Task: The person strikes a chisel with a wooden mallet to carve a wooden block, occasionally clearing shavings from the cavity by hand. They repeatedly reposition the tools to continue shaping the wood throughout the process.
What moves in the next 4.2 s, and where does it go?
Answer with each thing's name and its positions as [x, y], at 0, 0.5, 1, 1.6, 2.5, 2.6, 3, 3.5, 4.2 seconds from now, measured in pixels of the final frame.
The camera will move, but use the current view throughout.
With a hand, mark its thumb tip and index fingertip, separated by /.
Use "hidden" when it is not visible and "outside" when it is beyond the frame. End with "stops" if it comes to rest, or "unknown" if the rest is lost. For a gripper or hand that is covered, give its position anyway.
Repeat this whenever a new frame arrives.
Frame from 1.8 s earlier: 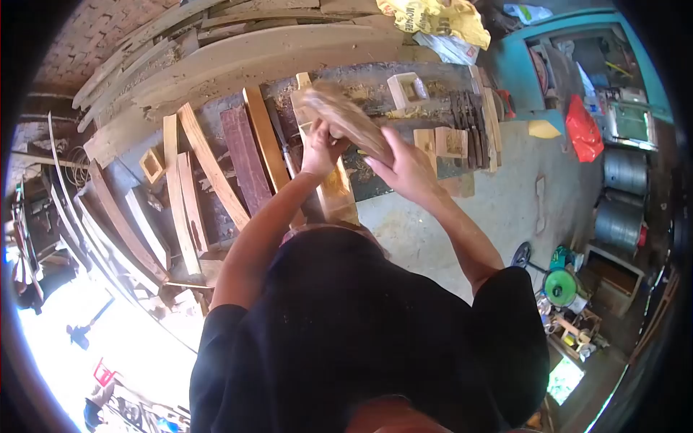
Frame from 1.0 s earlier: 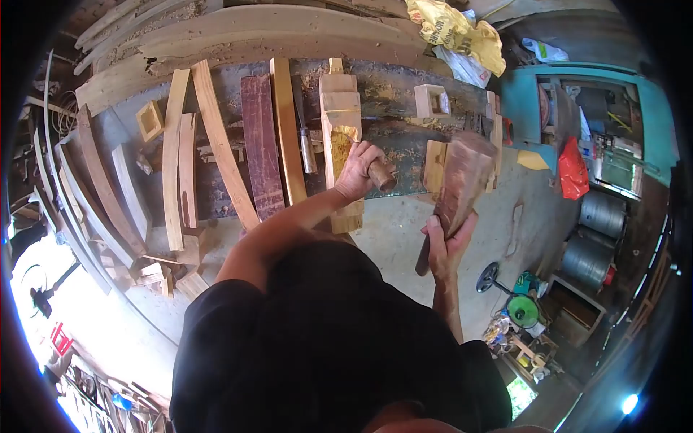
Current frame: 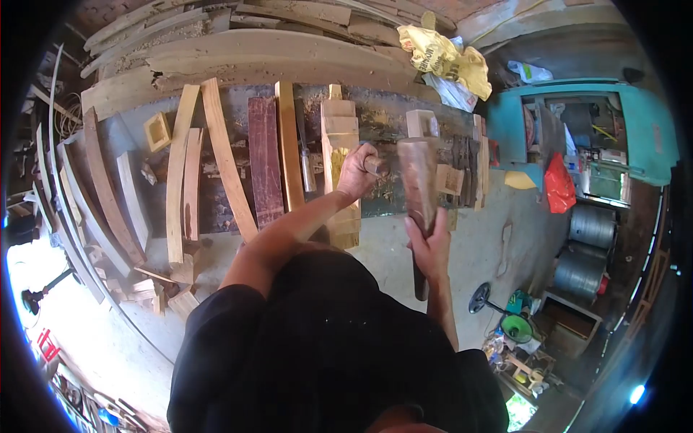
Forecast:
wooden mallet: [419, 195] [451, 167] [400, 149] [386, 142] [377, 172] [373, 171] [373, 179] stops
wooden-handled chisel: [369, 165] [373, 152] [362, 140] [360, 136] [266, 139] [243, 151] [207, 190] [220, 186] [320, 188]
metal-handled chisel: [306, 158] [306, 158] [306, 158] [306, 158] [306, 158] [306, 158] [304, 150] [333, 168] [478, 197]
left hand: [383, 171]/[374, 160] [384, 157]/[379, 147] [379, 152]/[381, 140] [380, 148]/[378, 141] [288, 133]/[281, 137] [264, 143]/[258, 147] [221, 177]/[219, 184] [236, 173]/[234, 179] [339, 181]/[331, 182]
right hand: [409, 222]/[425, 211] [436, 191]/[444, 176] [408, 173]/[420, 157] [392, 167]/[409, 154] [377, 171]/[392, 165] [366, 156]/[376, 146] [302, 162]/[309, 154] [332, 201]/[340, 193] [470, 206]/[474, 205]

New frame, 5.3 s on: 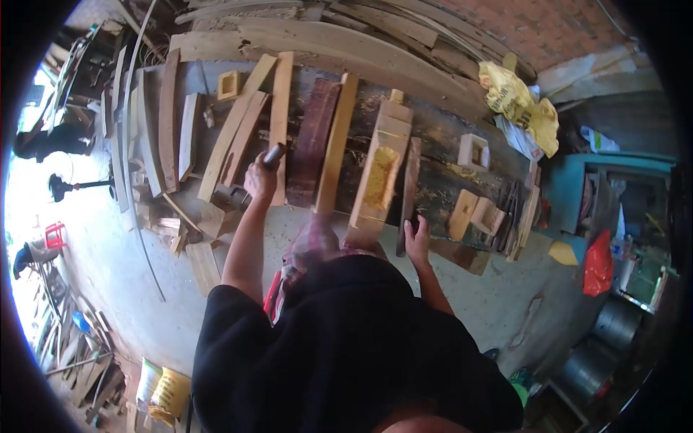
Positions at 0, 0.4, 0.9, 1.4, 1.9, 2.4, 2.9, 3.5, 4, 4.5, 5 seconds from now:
wooden mallet: [410, 189] [413, 185] [414, 188] [439, 207] [434, 201] [439, 176] [468, 142] [465, 139] [435, 143] [471, 127] [449, 130]
wooden-handled chisel: [271, 159] [283, 149] [259, 144] [372, 157] [401, 125] [398, 123] [403, 131] [405, 127] [401, 122] [404, 129] [405, 127]
long pale orange wooden plank: [280, 124] [280, 117] [270, 110] [269, 120] stops
left hand: [278, 162]/[265, 154] [284, 155]/[270, 147] [262, 153]/[252, 143] [384, 168]/[377, 153] [416, 144]/[412, 140] [413, 140]/[407, 137] [414, 149]/[410, 138] [416, 141]/[409, 134] [406, 145]/[397, 139] [415, 143]/[416, 125] [411, 141]/[413, 127]
right hand: [405, 223]/[416, 216] [399, 219]/[415, 211] [402, 219]/[420, 210] [404, 229]/[414, 228] [413, 212]/[424, 218] [421, 191]/[438, 189] [439, 165]/[470, 157] [443, 161]/[466, 155] [422, 163]/[444, 156] [438, 153]/[467, 147] [428, 153]/[452, 152]

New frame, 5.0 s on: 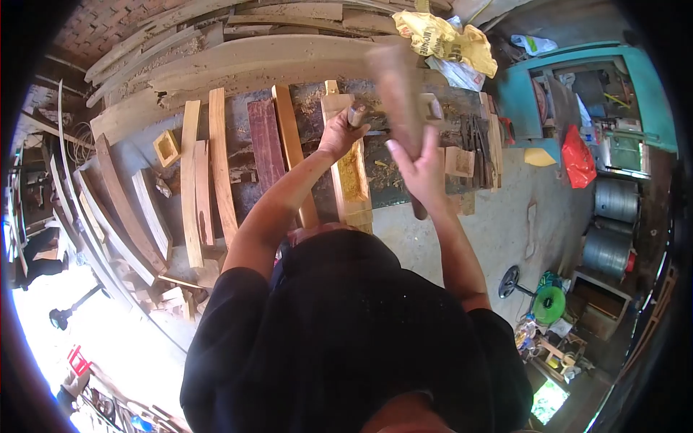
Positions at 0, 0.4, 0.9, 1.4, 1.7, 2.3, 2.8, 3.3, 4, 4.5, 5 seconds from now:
wooden mallet: [402, 111] [382, 119] [400, 121] [402, 133] [416, 128] [421, 148] [431, 157] [460, 128] [413, 115] [433, 88] [412, 101]
wooden-handled chisel: [353, 117] [348, 111] [341, 117] [366, 119] [366, 116] [371, 122] [374, 161] [364, 128] [369, 111] [359, 103] [363, 110]
left hand: [364, 128]/[361, 114] [368, 124]/[361, 116] [359, 128]/[349, 120] [381, 133]/[377, 113] [380, 130]/[376, 110] [379, 135]/[371, 118] [372, 168]/[378, 152] [377, 136]/[371, 121] [378, 130]/[372, 115] [373, 122]/[357, 115] [376, 127]/[365, 113]
right hand: [391, 143]/[413, 132] [383, 147]/[403, 130] [394, 154]/[413, 137] [404, 161]/[423, 147] [410, 157]/[431, 142] [410, 170]/[423, 164] [418, 179]/[430, 175] [435, 160]/[453, 151] [415, 144]/[435, 128] [415, 121]/[433, 112] [413, 134]/[431, 116]

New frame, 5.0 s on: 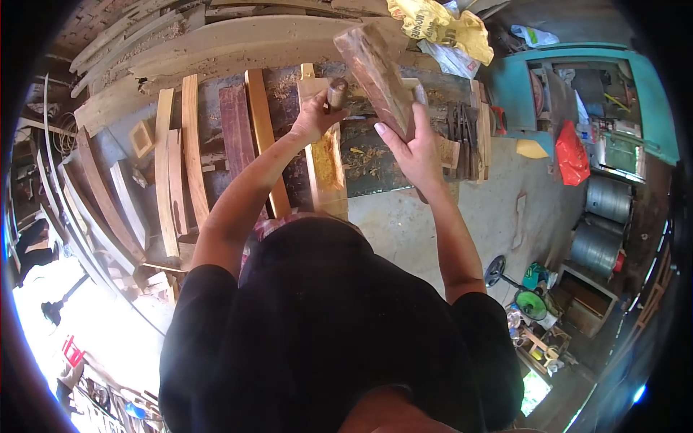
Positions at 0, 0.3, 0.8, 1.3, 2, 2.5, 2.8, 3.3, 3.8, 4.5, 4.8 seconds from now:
wooden mallet: [381, 89] [381, 98] [374, 110] [417, 95] [417, 100] [398, 103] [387, 100] [415, 76] [431, 92] [410, 85] [382, 98]
wooden-handled chisel: [335, 96] [345, 107] [337, 103] [347, 106] [359, 104] [357, 97] [341, 89] [339, 94] [347, 105] [340, 96] [338, 98]
left hand: [348, 115]/[337, 99] [353, 121]/[345, 101] [350, 119]/[346, 97] [350, 121]/[347, 97] [357, 120]/[360, 93] [356, 114]/[357, 88] [346, 111]/[341, 91] [348, 112]/[336, 98] [350, 123]/[341, 109] [346, 115]/[339, 98] [350, 113]/[341, 100]
right hand: [380, 126]/[403, 106] [379, 137]/[402, 117] [380, 140]/[399, 122] [403, 132]/[425, 117] [399, 132]/[425, 119] [399, 132]/[418, 119] [388, 128]/[406, 113] [402, 112]/[428, 94] [413, 125]/[435, 114] [402, 126]/[427, 107] [385, 132]/[405, 118]

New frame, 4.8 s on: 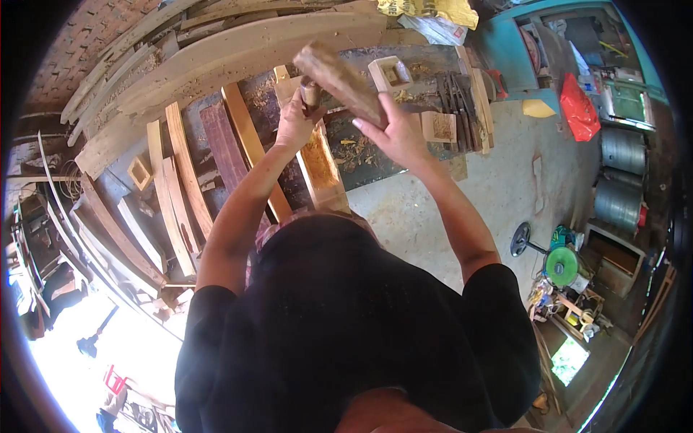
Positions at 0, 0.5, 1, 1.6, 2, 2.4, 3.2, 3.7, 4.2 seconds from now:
wooden mallet: [346, 87] [352, 70] [355, 96] [305, 113] [321, 97] [322, 111] [329, 103] [327, 103] [336, 110]
wooden-handled chisel: [310, 95] [308, 101] [287, 124] [276, 116] [277, 116] [282, 116] [287, 112] [288, 110] [282, 112]
left hand: [325, 108]/[313, 96] [320, 120]/[306, 105] [305, 132]/[299, 121] [296, 118]/[287, 105] [296, 123]/[287, 115] [298, 115]/[291, 107] [303, 114]/[295, 105] [304, 113]/[296, 98] [298, 116]/[287, 104]
right hand: [356, 122]/[376, 102] [357, 110]/[380, 91] [347, 145]/[372, 119] [318, 150]/[337, 125] [328, 136]/[348, 116] [333, 140]/[350, 118] [337, 136]/[354, 115] [342, 135]/[358, 110] [346, 147]/[363, 122]

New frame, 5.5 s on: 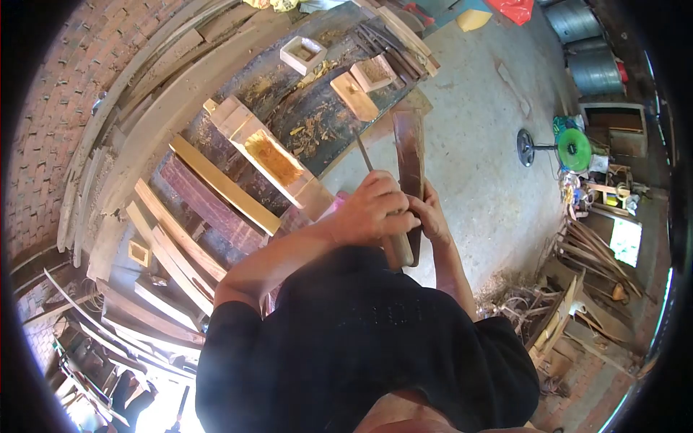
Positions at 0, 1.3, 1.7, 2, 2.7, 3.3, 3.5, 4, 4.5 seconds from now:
wooden mallet: [410, 173] [377, 223] [374, 226] [412, 227] [400, 234] [382, 239] [363, 233] [385, 235] [392, 241]
wooden-handled chisel: [384, 211] [261, 149] [279, 134] [331, 175] [332, 199] [330, 208] [327, 205] stops
left hand: [408, 228]/[411, 222] [273, 138]/[269, 141] [297, 129]/[290, 131] [346, 175]/[335, 171] [338, 204]/[331, 193] [333, 216]/[329, 203] [328, 215]/[326, 200] [334, 210]/[328, 199] [333, 207]/[325, 194]
right hand: [403, 195]/[405, 182] [367, 244]/[375, 229] [366, 244]/[376, 227] [379, 240]/[396, 224] [378, 246]/[392, 234] [367, 254]/[378, 240] [355, 249]/[365, 237] [370, 248]/[384, 238] [374, 253]/[388, 239]

